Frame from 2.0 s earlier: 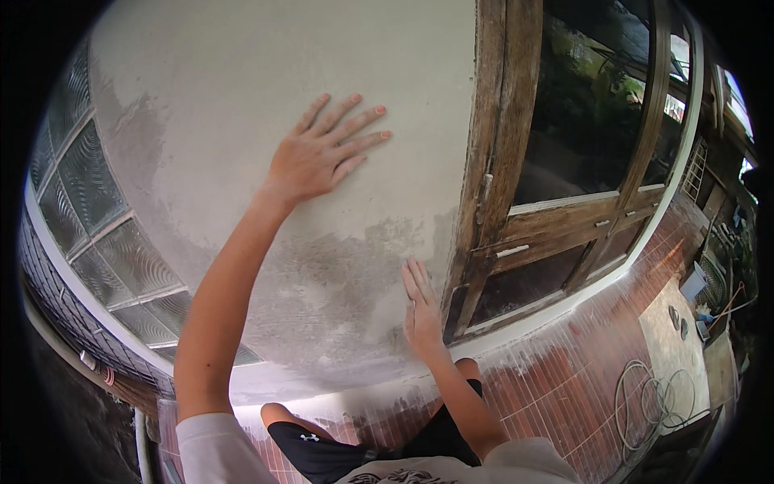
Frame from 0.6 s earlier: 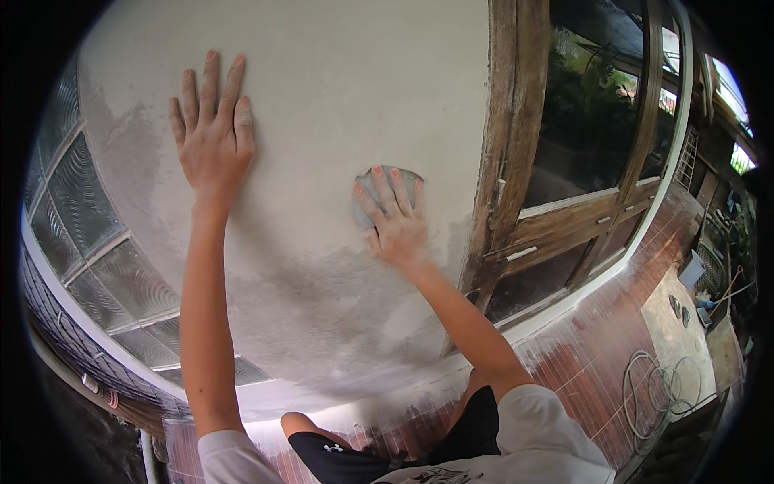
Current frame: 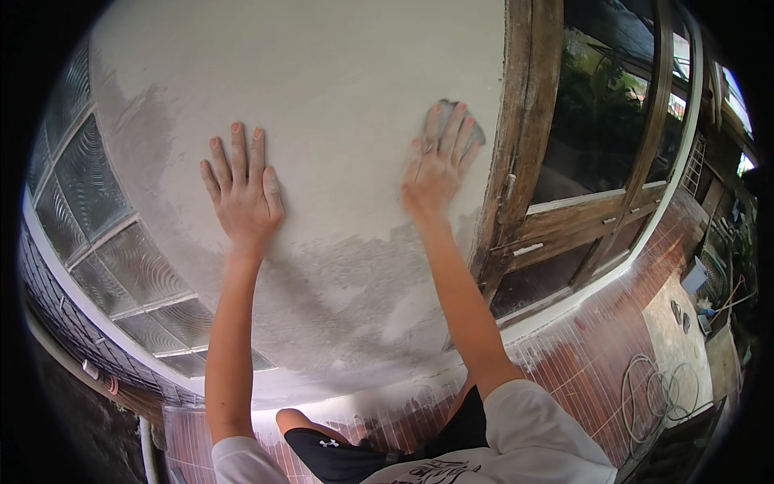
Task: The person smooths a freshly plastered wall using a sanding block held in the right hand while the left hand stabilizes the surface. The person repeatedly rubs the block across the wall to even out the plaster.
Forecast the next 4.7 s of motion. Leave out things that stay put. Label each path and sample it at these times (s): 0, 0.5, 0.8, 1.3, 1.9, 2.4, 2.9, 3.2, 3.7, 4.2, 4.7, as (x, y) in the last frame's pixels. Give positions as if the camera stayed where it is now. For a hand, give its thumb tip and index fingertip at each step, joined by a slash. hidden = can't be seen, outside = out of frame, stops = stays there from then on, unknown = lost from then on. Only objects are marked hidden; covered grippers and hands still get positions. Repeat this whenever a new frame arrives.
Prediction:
grey sandpaper pad: (452, 129) (471, 91) (462, 114) (349, 94) (406, 181) (402, 202) (413, 175) (462, 107) (343, 121) (290, 146) (263, 79)
left hand: (264, 170)/(260, 129) (271, 192)/(269, 152) (292, 231)/(275, 199) (323, 249)/(311, 218) (309, 259)/(310, 228) (403, 155)/(429, 123) (341, 108)/(374, 84) (220, 53)/(234, 8) (196, 54)/(203, 12) (177, 84)/(181, 43) (184, 176)/(174, 138)
right hand: (416, 141)/(434, 106) (436, 102)/(450, 66) (426, 124)/(445, 90) (320, 131)/(310, 87) (373, 201)/(374, 165) (373, 224)/(373, 190) (386, 197)/(380, 163) (427, 123)/(434, 86) (316, 158)/(306, 114) (288, 187)/(254, 153) (240, 125)/(219, 84)

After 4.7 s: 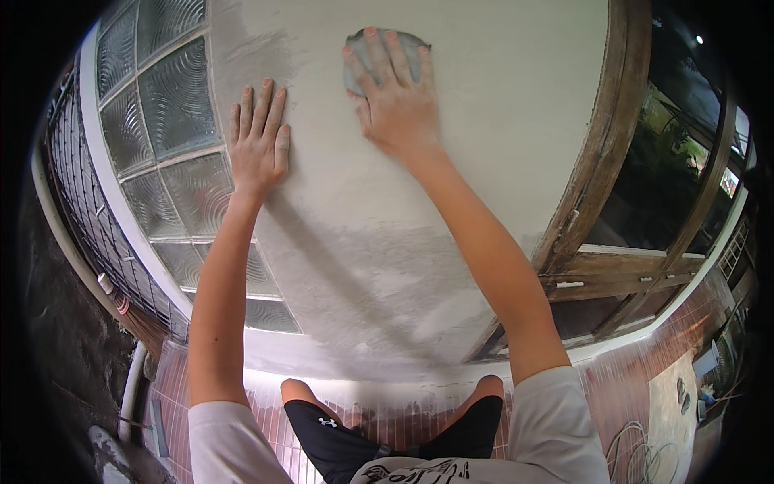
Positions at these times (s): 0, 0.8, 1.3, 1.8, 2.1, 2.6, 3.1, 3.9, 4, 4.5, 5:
grey sandpaper pad: (386, 62) (421, 85) (461, 154) (450, 166) (435, 177) (372, 58) (439, 79) (365, 174) (352, 167) (303, 207) (451, 143)
left hand: (281, 126)/(282, 88) (263, 149)/(267, 113) (267, 148)/(253, 114) (336, 122)/(340, 81) (339, 131)/(346, 90) (331, 161)/(332, 122) (311, 180)/(311, 143) (343, 233)/(307, 210) (355, 243)/(316, 218) (381, 268)/(337, 233) (376, 273)/(341, 239)
right hand: (353, 96)/(344, 52) (397, 115)/(381, 80) (440, 182)/(431, 147) (431, 195)/(420, 162) (424, 200)/(407, 169) (353, 94)/(336, 54) (411, 112)/(402, 69) (366, 205)/(335, 178) (355, 197)/(323, 171) (316, 231)/(284, 214) (430, 168)/(421, 135)

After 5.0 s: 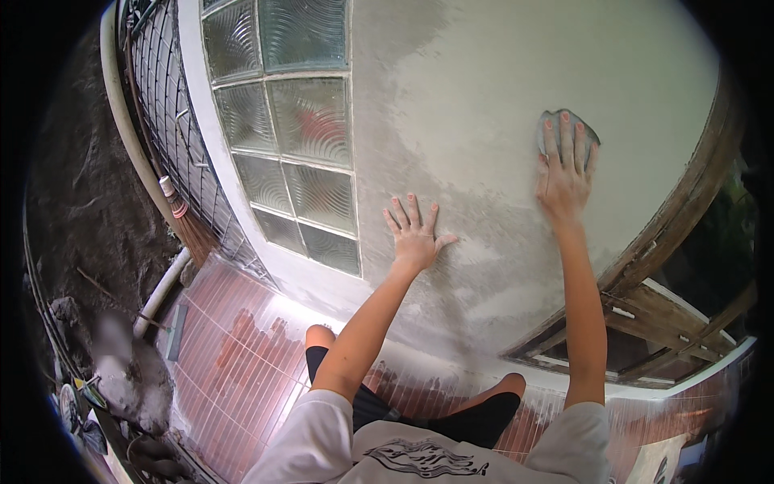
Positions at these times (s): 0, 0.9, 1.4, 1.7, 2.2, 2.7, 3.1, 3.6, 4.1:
grey sandpaper pad: (566, 138) (461, 354) (458, 326) (484, 180) (546, 78) (545, 90) (456, 209) (422, 333) (561, 219)
left hand: (454, 239)/(432, 197) (452, 345)/(459, 350) (462, 315)/(462, 317) (477, 205)/(495, 176) (551, 124)/(568, 88) (539, 123)/(568, 96) (447, 223)/(469, 205) (413, 331)/(417, 328) (467, 201)/(477, 175)
right hand: (540, 156)/(542, 122) (472, 350)/(465, 338) (466, 349)/(471, 335) (463, 360)/(462, 348) (453, 364)/(451, 355) (449, 359)/(446, 350) (446, 357)/(442, 347) (431, 337)/(427, 315) (548, 211)/(563, 192)

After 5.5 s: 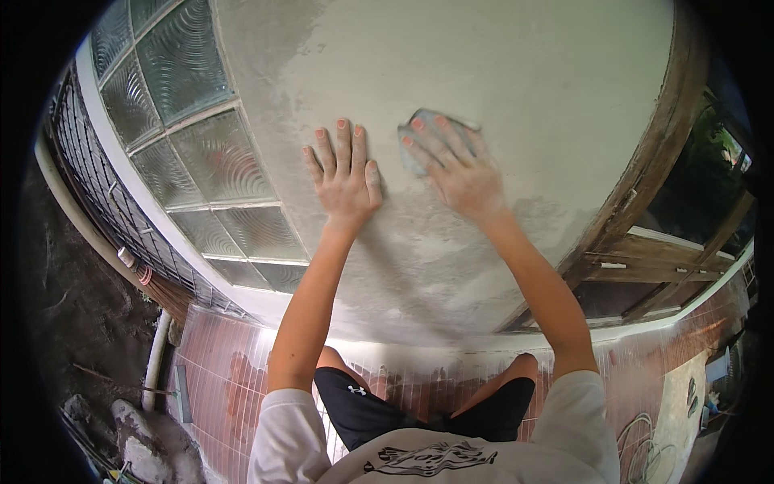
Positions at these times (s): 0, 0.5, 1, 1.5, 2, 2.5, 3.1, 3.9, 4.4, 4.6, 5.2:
grey sandpaper pad: (435, 140) (352, 89) (290, 130) (328, 60) (487, 218) (484, 169) (555, 166) (484, 150) (370, 132) (335, 143) (345, 226)
left hand: (368, 162)/(354, 125) (370, 176)/(352, 141) (382, 211)/(400, 185) (363, 213)/(368, 188) (338, 222)/(322, 193) (394, 33)/outside (363, 59)/(375, 17) (392, 210)/(369, 175) (416, 244)/(402, 202) (416, 259)/(413, 222) (375, 295)/(381, 263)
right hand: (430, 169)/(412, 138) (363, 117)/(323, 88) (302, 151)/(269, 144) (324, 103)/(294, 71) (490, 229)/(465, 216) (473, 187)/(462, 163) (535, 182)/(536, 152) (479, 178)/(457, 147) (372, 157)/(339, 134) (346, 166)/(311, 146) (362, 242)/(336, 237)

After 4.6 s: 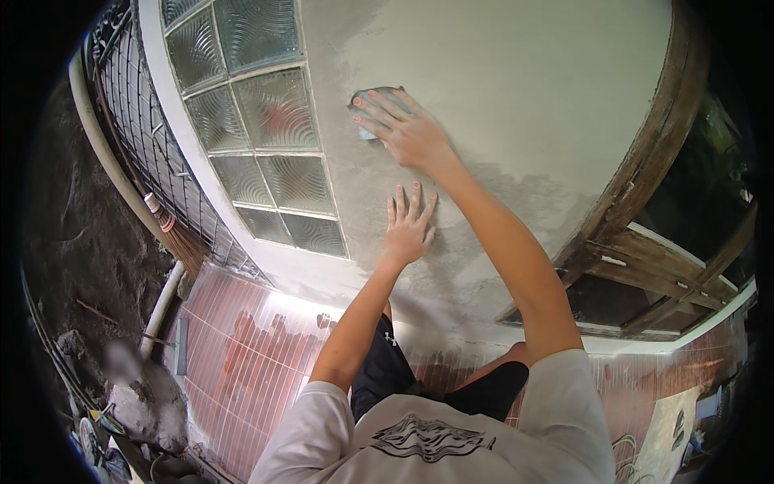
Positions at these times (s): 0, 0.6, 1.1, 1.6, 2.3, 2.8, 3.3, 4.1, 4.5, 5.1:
grey sandpaper pad: (377, 111) (373, 190) (411, 247) (412, 234) (370, 106) (338, 2) (346, 53) (342, 130) (360, 190) (350, 143)
left hand: (433, 229)/(434, 193) (390, 260)/(400, 229) (369, 258)/(382, 252) (416, 240)/(413, 235) (381, 121)/(370, 86) outside (373, 66)/(357, 36) (371, 132)/(342, 119) (384, 186)/(359, 176) (377, 150)/(352, 131)
right hand: (383, 133)/(356, 111) (386, 207)/(363, 199) (413, 251)/(405, 241) (448, 246)/(449, 243) (563, 121)/(572, 92) unknown

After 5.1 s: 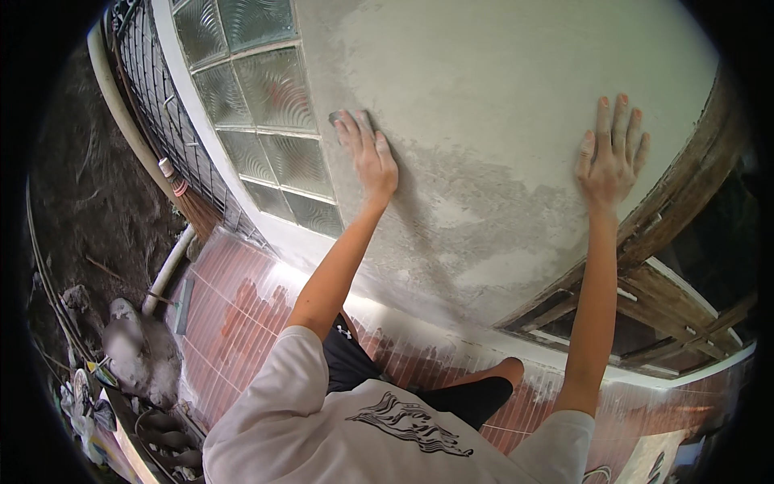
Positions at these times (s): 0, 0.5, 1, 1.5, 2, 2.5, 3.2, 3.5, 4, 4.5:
grey sandpaper pad: (352, 127) (425, 184) (489, 196) (360, 143) (463, 249) (486, 284) (562, 205) (564, 215) (597, 240) (508, 297)
left hand: (380, 136)/(356, 114) (442, 203)/(434, 173) (489, 220)/(509, 196) (390, 155)/(375, 130) (448, 243)/(460, 236) (463, 287)/(468, 280) (389, 114)/(372, 81) (385, 120)/(366, 86) (380, 129)/(362, 96) (379, 187)/(374, 156)
right hand: (591, 129)/(600, 96) (591, 130)/(599, 97) (592, 130)/(599, 96) (547, 230)/(560, 202) (460, 287)/(451, 267) (488, 292)/(486, 284) (528, 190)/(564, 182) (534, 207)/(561, 190) (573, 226)/(604, 224) (499, 305)/(508, 291)

